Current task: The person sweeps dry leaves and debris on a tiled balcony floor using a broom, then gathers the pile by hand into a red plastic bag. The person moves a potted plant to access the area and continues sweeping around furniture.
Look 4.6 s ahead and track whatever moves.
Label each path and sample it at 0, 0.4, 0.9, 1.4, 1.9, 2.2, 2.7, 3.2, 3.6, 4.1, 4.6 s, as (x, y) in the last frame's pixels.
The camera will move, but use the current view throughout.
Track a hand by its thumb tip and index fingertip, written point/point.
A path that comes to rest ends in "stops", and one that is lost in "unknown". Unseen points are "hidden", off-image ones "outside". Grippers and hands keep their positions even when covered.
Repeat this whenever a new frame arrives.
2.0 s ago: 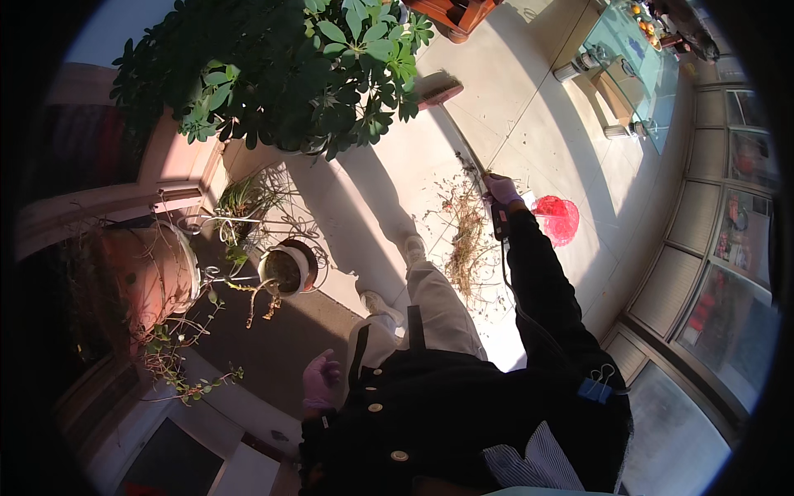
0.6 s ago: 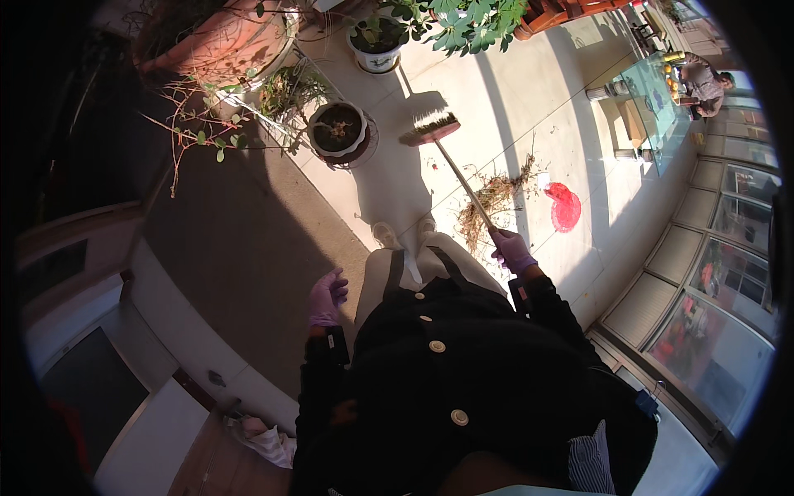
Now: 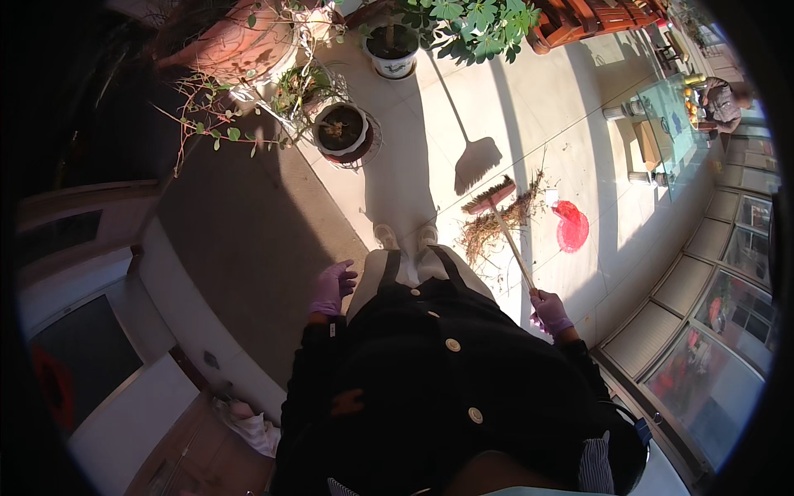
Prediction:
broom with red head and long handle: (501, 223) (412, 189) (391, 173) (397, 187) (374, 168) (388, 207) (356, 183) (369, 196) (449, 178) (417, 132) (422, 124)
left hand: (343, 262)/(351, 261) (334, 287)/(342, 282) (340, 320)/(348, 315) (344, 309)/(351, 304) (336, 327)/(344, 322) (334, 312)/(342, 305) (335, 321)/(342, 315) (332, 309)/(340, 304) (329, 312)/(336, 308) (338, 315)/(341, 318) (344, 300)/(349, 299)
right hand: (530, 293)/(527, 297) (472, 218)/(472, 215) (448, 186)/(461, 192) (456, 200)/(457, 205) (430, 172)/(442, 177) (447, 220)/(453, 224) (424, 181)/(426, 187) (437, 214)/(445, 223) (483, 210)/(490, 220) (437, 176)/(434, 186) (452, 176)/(448, 182)

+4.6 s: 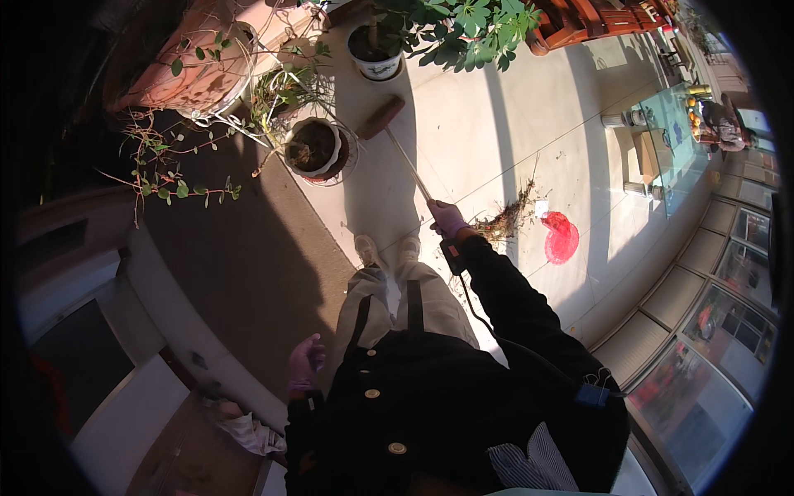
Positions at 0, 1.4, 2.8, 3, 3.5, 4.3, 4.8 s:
broom with red head and long handle: (397, 146) (430, 141) (370, 227) (322, 219) (265, 230) (259, 180) (198, 145)
large terracotta pot with dry vines on a wire stand: (189, 72) (189, 72) (189, 72) (189, 72) (189, 72) (189, 72) (203, 49)
left hand: (313, 336)/(319, 334) (314, 334)/(322, 330) (244, 307)/(253, 301) (202, 320)/(210, 315) (145, 269)/(152, 266) (186, 68)/(194, 71) (203, 49)/(215, 54)
right hand: (427, 204)/(423, 211) (456, 205)/(452, 212) (420, 270)/(416, 280) (355, 250)/(354, 257) (289, 255)/(288, 266) (255, 227)/(264, 222) (170, 195)/(186, 187)

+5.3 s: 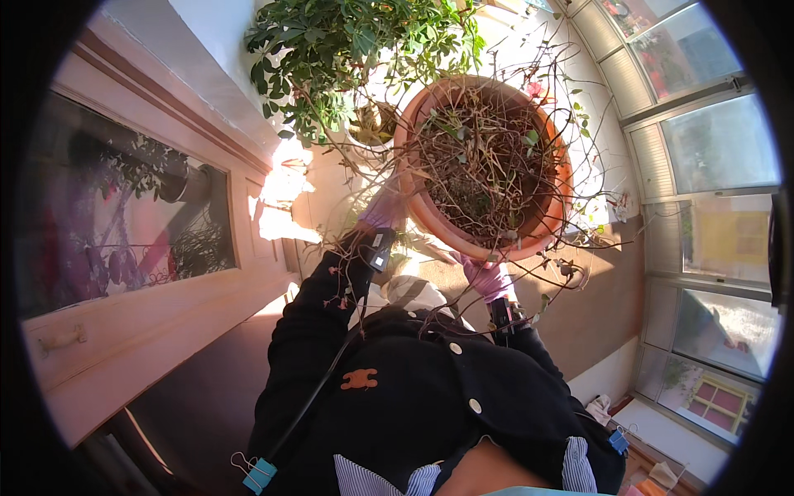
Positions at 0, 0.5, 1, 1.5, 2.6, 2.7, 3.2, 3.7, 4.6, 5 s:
large terracotta pot with dry vines on a wire stand: (481, 167) (488, 176) (491, 188) (493, 183) (493, 169) (489, 165) (481, 161) (446, 136) (441, 113) (428, 104)
left hand: (404, 179)/(418, 174) (407, 160)/(427, 165) (417, 157)/(427, 157) (417, 151)/(427, 148) (420, 138)/(436, 142) (415, 137)/(432, 142) (406, 143)/(418, 146) (362, 146)/(374, 148) (361, 107)/(373, 111) (335, 113)/(349, 117)
right hand: (482, 254)/(468, 248) (487, 251)/(472, 246) (486, 252)/(472, 249) (510, 290)/(495, 287) (493, 280)/(480, 277) (485, 267)/(472, 264) (470, 240)/(458, 238) (458, 221)/(447, 219) (437, 195)/(427, 194) (432, 187)/(422, 187)

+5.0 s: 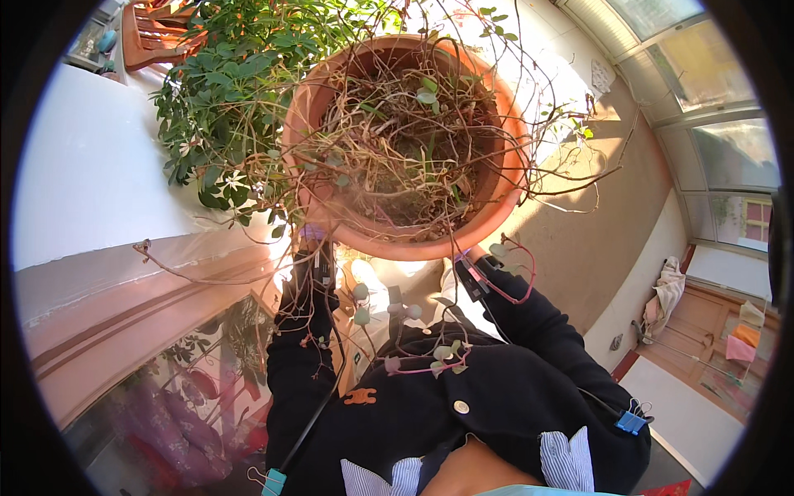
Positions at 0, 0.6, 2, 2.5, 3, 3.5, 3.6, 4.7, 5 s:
broom with red head and long handle: hidden hidden (510, 228) (455, 291) (453, 307) (451, 338) (431, 332) (499, 269) (546, 190)
large terracotta pot with dry vines on a wire stand: (404, 146) (398, 137) (398, 173) stops
left hand: (311, 195)/(326, 189) (300, 204)/(318, 196) (364, 350)/(374, 334) (389, 394)/(398, 378) (389, 410)/(397, 394) (398, 413)/(406, 399) (398, 413)/(405, 399) (447, 387)/(452, 371) (483, 368)/(486, 352)
right hand: (448, 205)/(438, 210) (448, 203)/(439, 207) (545, 276)/(539, 275) (511, 307)/(506, 305) (503, 312)/(504, 313) (510, 347)/(504, 345) (486, 332)/(480, 329) (552, 274)/(544, 270) (584, 203)/(581, 203)

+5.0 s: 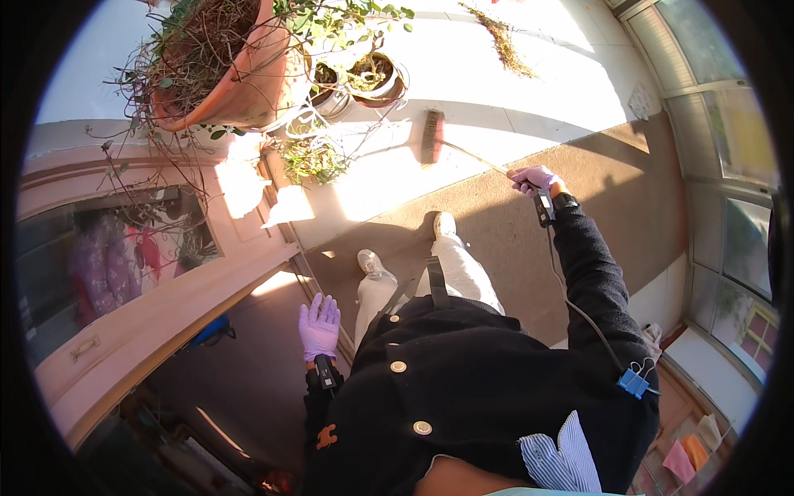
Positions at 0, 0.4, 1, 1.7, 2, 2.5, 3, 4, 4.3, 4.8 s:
broom with red head and long handle: (459, 149) (461, 173) (502, 106) (327, 263) (407, 182) (336, 282) (468, 156) (560, 109) (574, 168) (547, 92)
left hand: (301, 302)/(319, 292) (322, 290)/(340, 280) (323, 320)/(339, 308) (311, 357)/(323, 344) (318, 355)/(329, 343) (324, 347)/(335, 334) (379, 329)/(391, 314) (424, 268)/(437, 257) (427, 262)/(440, 248) (425, 280)/(437, 265)
right hand: (510, 179)/(507, 179) (534, 219)/(528, 210) (544, 177)/(540, 170) (381, 260)/(378, 258) (463, 217)/(463, 210) (408, 280)/(405, 270) (544, 165)/(537, 159) (620, 178)/(614, 163) (645, 191)/(632, 178) (613, 157)/(604, 146)

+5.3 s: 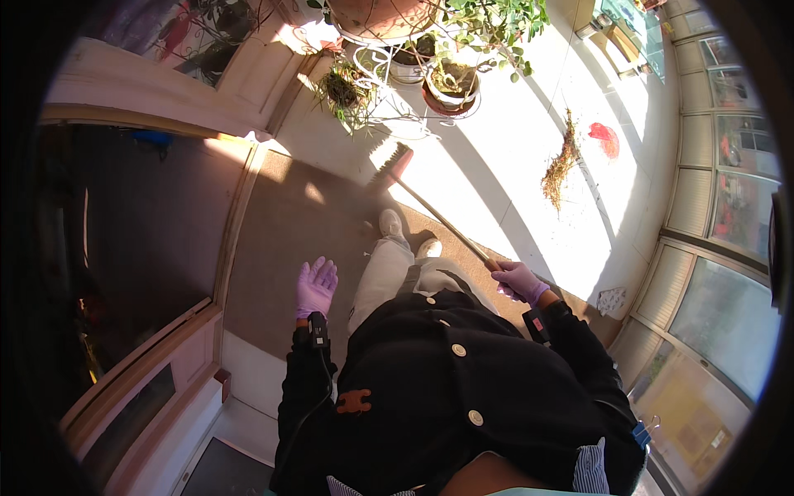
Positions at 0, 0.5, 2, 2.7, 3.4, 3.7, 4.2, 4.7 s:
broom with red head and long handle: (422, 202) (374, 174) (537, 116) (569, 137) (614, 175) (572, 160) (440, 185) (470, 246)
left hand: (304, 261)/(324, 256) (285, 253)/(304, 247) (475, 185)/(482, 191) (489, 194)/(496, 199) (494, 191)/(501, 194) (490, 201)/(498, 202) (461, 322)/(468, 309) (446, 345)/(455, 331)
right hand: (492, 274)/(489, 268) (438, 202)/(444, 208) (560, 171)/(554, 176) (597, 213)/(593, 210) (633, 231)/(630, 234) (643, 216)/(634, 211) (493, 196)/(493, 200) (549, 265)/(544, 262)

